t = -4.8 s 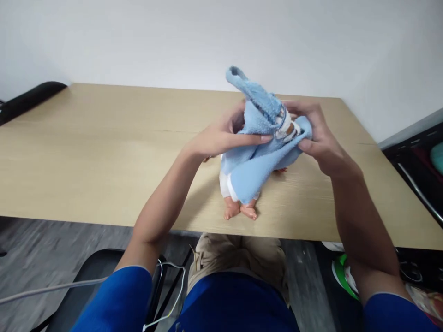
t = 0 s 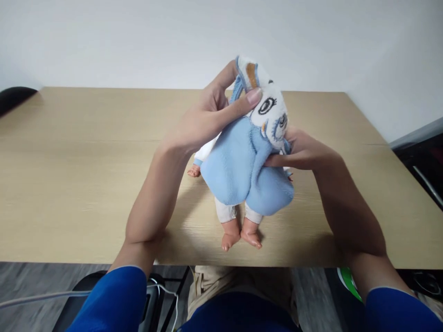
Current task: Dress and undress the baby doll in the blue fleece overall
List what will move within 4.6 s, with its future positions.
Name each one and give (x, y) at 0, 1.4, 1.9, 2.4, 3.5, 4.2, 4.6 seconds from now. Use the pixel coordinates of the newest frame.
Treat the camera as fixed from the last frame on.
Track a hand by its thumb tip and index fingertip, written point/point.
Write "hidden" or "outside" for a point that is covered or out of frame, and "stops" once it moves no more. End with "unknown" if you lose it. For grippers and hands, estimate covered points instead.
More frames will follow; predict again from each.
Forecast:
blue fleece overall: (251, 157) (274, 141) (277, 173) (266, 213) (253, 198) (247, 218) (247, 222)
left hand: (269, 83)/(258, 86) (246, 154)/(230, 140) (251, 167)/(229, 176) (272, 228)/(256, 213) (238, 200)/(233, 194) (229, 223)/(228, 210) (227, 225)/(228, 202)
right hand: (259, 165)/(255, 153) (273, 131)/(252, 131) (304, 203)/(283, 184) (257, 219)/(253, 194) (253, 186)/(255, 188) (246, 215)/(253, 211) (245, 225)/(243, 212)

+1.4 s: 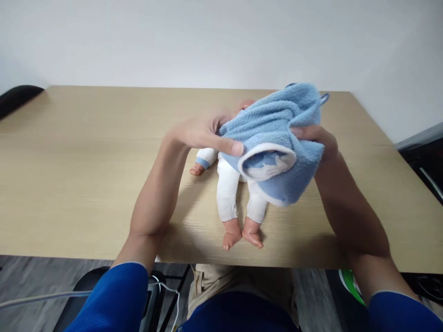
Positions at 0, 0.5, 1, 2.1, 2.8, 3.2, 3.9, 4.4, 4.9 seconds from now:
blue fleece overall: (277, 140) (280, 172) (268, 213) (254, 198) (248, 218) (248, 222) (251, 208) (255, 217) (264, 214)
left hand: (249, 153)/(233, 138) (254, 166)/(231, 175) (274, 228)/(258, 212) (240, 200)/(235, 193) (231, 223)/(229, 209) (228, 225)/(230, 202) (227, 209)/(223, 195) (250, 212)/(247, 195) (269, 210)/(263, 196)
right hand: (277, 130)/(254, 130) (308, 203)/(286, 184) (259, 218)/(255, 193) (255, 186)/(256, 187) (248, 214)/(254, 210) (247, 225)/(245, 211) (263, 199)/(264, 187) (263, 213)/(264, 204) (277, 213)/(270, 205)

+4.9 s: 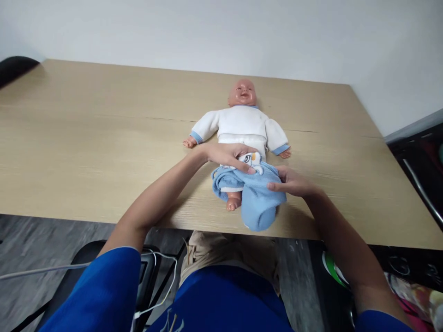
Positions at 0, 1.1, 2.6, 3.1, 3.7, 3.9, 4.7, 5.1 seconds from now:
blue fleece overall: (252, 188) (252, 187) (253, 175) (255, 189) (248, 193) (247, 194) (254, 179) (243, 175)
left hand: (255, 182)/(252, 172) (255, 186)/(248, 182) (254, 177)/(255, 171) (247, 186)/(260, 177) (245, 191)/(253, 177) (248, 191)/(253, 173) (249, 190)/(246, 171) (225, 175)/(223, 166)
right hand: (263, 186)/(259, 183) (267, 195)/(266, 190) (261, 168)/(261, 160) (261, 194)/(266, 191) (263, 197)/(265, 191) (258, 199)/(261, 190) (264, 191)/(266, 180) (263, 157)/(264, 160)

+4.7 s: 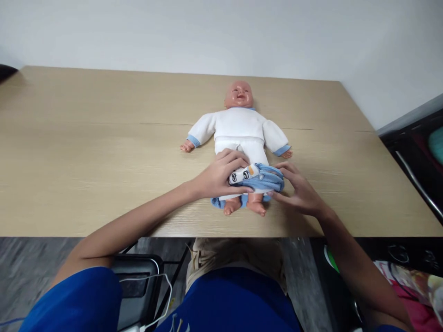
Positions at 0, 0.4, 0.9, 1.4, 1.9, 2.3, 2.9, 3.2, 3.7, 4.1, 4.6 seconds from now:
blue fleece overall: (256, 181) (245, 177) (243, 175) (243, 175) (245, 177) (239, 175) (236, 160) (244, 162) (242, 160) stops
baby doll: (239, 135) (239, 135) (238, 137) (238, 139) (238, 142) (236, 142) (238, 143) (242, 144) stops
left hand: (252, 192)/(248, 173) (226, 178)/(224, 169) (229, 181)/(224, 167) (220, 160)/(219, 161) (225, 185)/(221, 168) (216, 155)/(217, 160) (219, 132)/(218, 139) (219, 136)/(215, 145) (228, 139)/(221, 142) (223, 134)/(217, 141) (220, 135)/(219, 139)
right hand: (267, 192)/(268, 181) (264, 158)/(264, 160) (260, 157)/(259, 158) (262, 154)/(262, 157) (262, 156)/(262, 160) (258, 159)/(262, 167) (258, 142)/(261, 149) (264, 138)/(261, 143) (255, 145)/(261, 144) (257, 141)/(260, 145) (262, 137)/(258, 137)

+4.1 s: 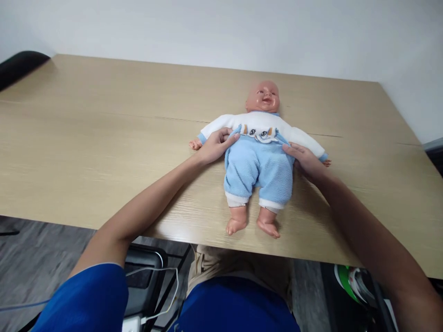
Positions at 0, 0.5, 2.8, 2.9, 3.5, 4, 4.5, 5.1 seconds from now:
left hand: (242, 136)/(233, 142) (239, 137)/(235, 140) (230, 139)/(227, 139) (226, 132)/(221, 138) (227, 128)/(224, 137) (222, 125)/(223, 131) (221, 128)/(220, 128) (220, 129)/(218, 131)
right hand: (279, 146)/(280, 151) (284, 143)/(279, 141) (290, 151)/(284, 154) (288, 153)/(282, 154) (292, 136)/(292, 141) (277, 118)/(284, 120) (224, 127)/(215, 125) (225, 114)/(219, 108)

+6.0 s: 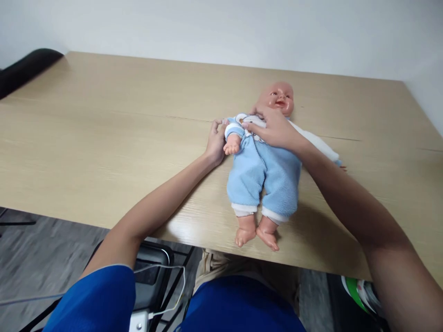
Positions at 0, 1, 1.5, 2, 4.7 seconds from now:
left hand: (226, 116)/(224, 126) (258, 106)/(253, 111) (249, 118)/(247, 116) (298, 131)/(302, 125) (304, 120)/(302, 121)
right hand: (239, 125)/(248, 122) (253, 106)/(266, 114) (274, 117)/(281, 121) (322, 172)/(328, 158) (310, 142)/(311, 141)

